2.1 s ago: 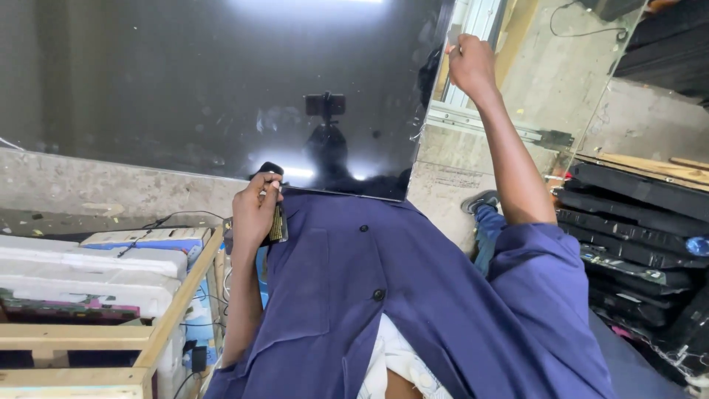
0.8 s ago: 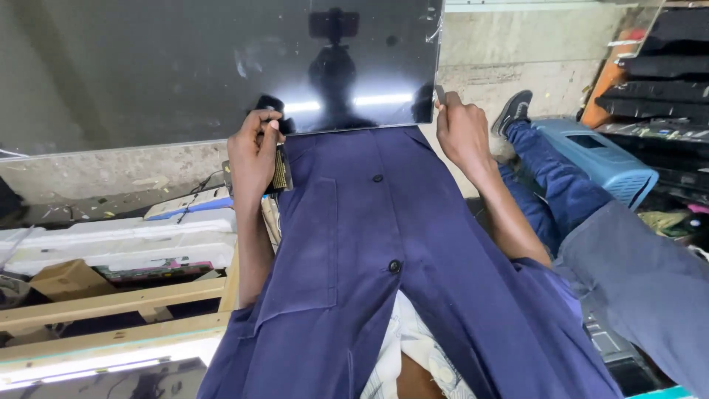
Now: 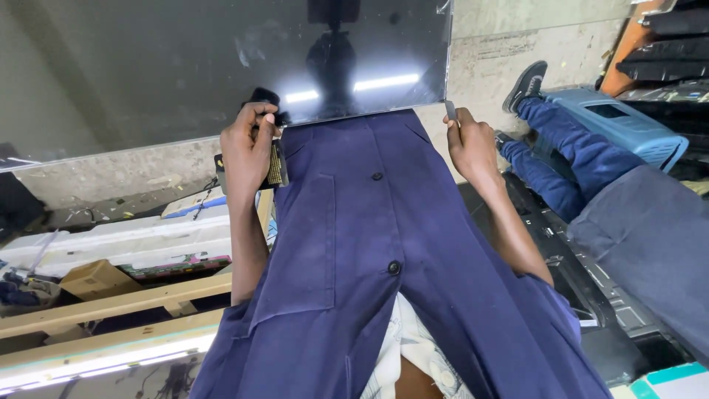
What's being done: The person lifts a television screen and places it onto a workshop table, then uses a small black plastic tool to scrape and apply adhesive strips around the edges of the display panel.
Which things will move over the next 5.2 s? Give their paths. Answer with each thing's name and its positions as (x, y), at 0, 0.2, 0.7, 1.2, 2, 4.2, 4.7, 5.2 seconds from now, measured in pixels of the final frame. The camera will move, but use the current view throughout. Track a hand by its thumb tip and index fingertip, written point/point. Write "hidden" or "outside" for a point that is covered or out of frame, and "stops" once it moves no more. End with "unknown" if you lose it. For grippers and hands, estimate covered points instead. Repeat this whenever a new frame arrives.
thin black plastic sheet: (266, 139) (265, 137) (350, 91) outside outside outside outside outside
narrow metal cutter blade: (451, 114) (460, 107) outside outside stops
left hand: (267, 115)/(276, 107) (264, 110)/(276, 104) outside/(375, 12) outside outside unknown
right hand: (453, 124)/(447, 123) (464, 115)/(451, 116) outside outside outside outside outside outside

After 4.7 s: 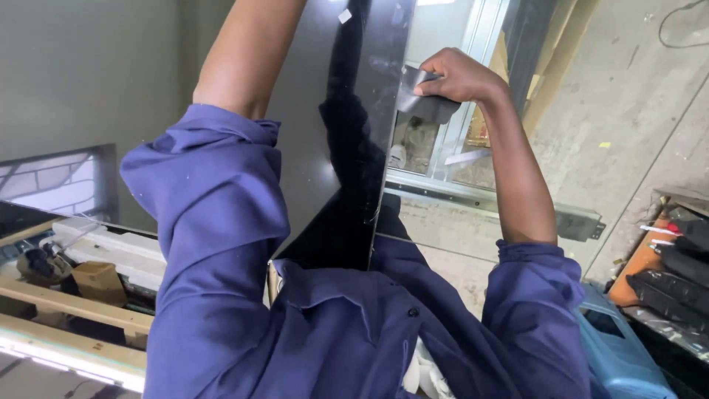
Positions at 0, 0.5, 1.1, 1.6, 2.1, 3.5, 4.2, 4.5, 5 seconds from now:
thin black plastic sheet: (425, 95) (425, 95) (413, 145) (405, 238) (388, 246) (383, 241) stops
narrow metal cutter blade: (465, 157) (465, 157) (465, 157) hidden hidden hidden (395, 265) (384, 260) (381, 265)
right hand: (412, 93)/(434, 96) (419, 114)/(413, 110) (391, 153)/(404, 153) (384, 238)/(403, 236) (365, 247)/(385, 236) (407, 221)/(424, 187) (376, 281)/(375, 276) (366, 272)/(371, 285) (360, 269)/(366, 287)

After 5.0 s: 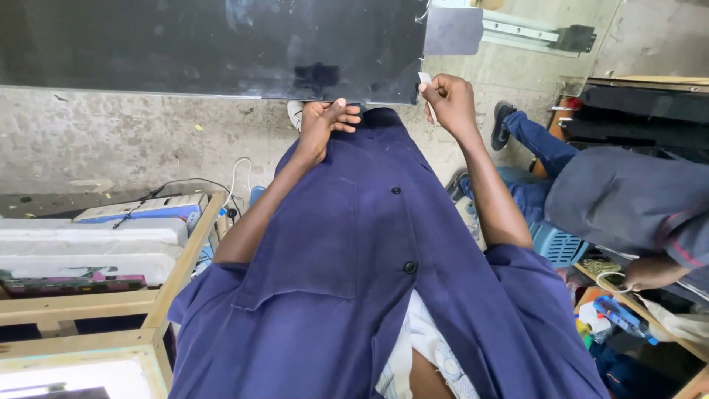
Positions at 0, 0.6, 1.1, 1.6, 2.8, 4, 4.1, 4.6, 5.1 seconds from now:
narrow metal cutter blade: (428, 93) (424, 92) (424, 74) (423, 68) (425, 69) (426, 115) (430, 121) (415, 124) (402, 124)
right hand: (419, 84)/(433, 102) (423, 88)/(425, 101) (425, 75)/(436, 91) (425, 68)/(437, 88) (424, 65)/(436, 88) (424, 111)/(424, 124) (422, 109)/(422, 121) (413, 105)/(407, 117) (409, 104)/(400, 112)

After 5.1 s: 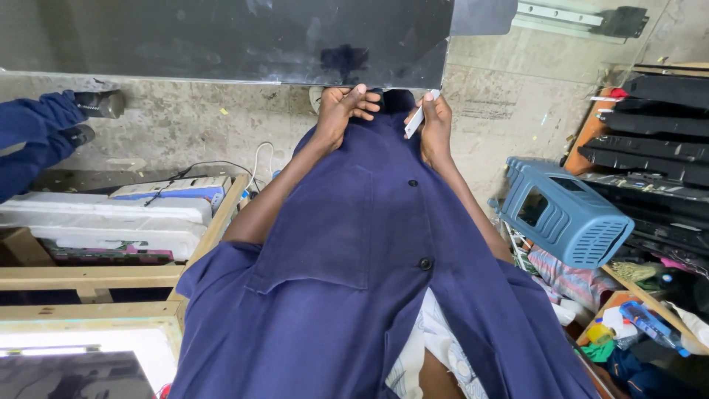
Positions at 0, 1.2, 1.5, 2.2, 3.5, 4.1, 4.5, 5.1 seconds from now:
thin black plastic sheet: (483, 14) (483, 14) (483, 14) (483, 14) (418, 107) (347, 100) (316, 101) (316, 101)
narrow metal cutter blade: (419, 116) (396, 106) (367, 109) (524, 10) (508, 26) stops
left hand: (364, 86)/(372, 93) (363, 87)/(375, 90) (353, 91)/(362, 89) (375, 91)/(383, 91) (374, 87)/(382, 92) (272, 128)/(281, 119) (255, 128)/(264, 116) (210, 92)/(222, 91)
right hand: (427, 94)/(417, 103) (403, 96)/(398, 96) (369, 97)/(364, 98) (511, 7)/(521, 16) (407, 97)/(394, 111) (342, 81)/(330, 93) (313, 109)/(310, 103) (520, 24)/(526, 26)

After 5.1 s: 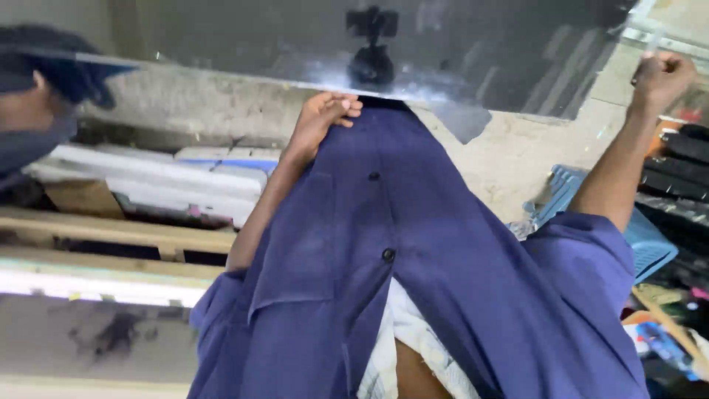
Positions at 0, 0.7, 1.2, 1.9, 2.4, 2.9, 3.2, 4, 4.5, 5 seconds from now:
narrow metal cutter blade: (649, 53) (477, 90) (410, 130) (423, 122) (428, 118) (420, 121) (422, 126) (461, 114) (682, 41) (698, 26)
left hand: (349, 104)/(352, 100) (393, 95)/(401, 93) (393, 91)/(401, 95) (394, 90)/(403, 99) (394, 89)/(403, 99) (397, 93)/(404, 103) (394, 93)/(400, 100) (412, 105)/(415, 105) (430, 102)/(426, 125) (435, 94)/(423, 119)
right hand: (648, 48)/(657, 52) (513, 66)/(520, 62) (430, 108)/(428, 108) (436, 106)/(440, 107) (445, 101)/(445, 106) (434, 103)/(438, 105) (438, 108)/(444, 109) (484, 92)/(480, 97) (691, 34)/(682, 32) (696, 24)/(694, 22)

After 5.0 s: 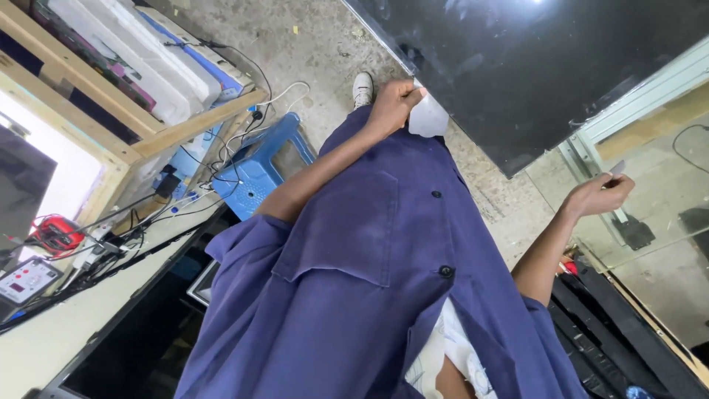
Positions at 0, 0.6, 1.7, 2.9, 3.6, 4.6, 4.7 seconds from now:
thin black plastic sheet: (429, 115) (429, 115) (429, 115) (429, 115) (442, 116) (392, 70) (381, 61)
narrow metal cutter blade: (615, 172) (471, 117) hidden (567, 162) hidden hidden hidden
left hand: (426, 89)/(404, 102) (412, 75)/(416, 87) (373, 19)/(380, 35) (373, 22)/(372, 39) (371, 20)/(370, 35) outside outside
right hand: (612, 177)/(612, 175) (484, 124)/(481, 125) (419, 69)/(418, 75) (563, 162)/(564, 161) (450, 114)/(437, 114) (390, 59)/(372, 61) (380, 51)/(362, 54)

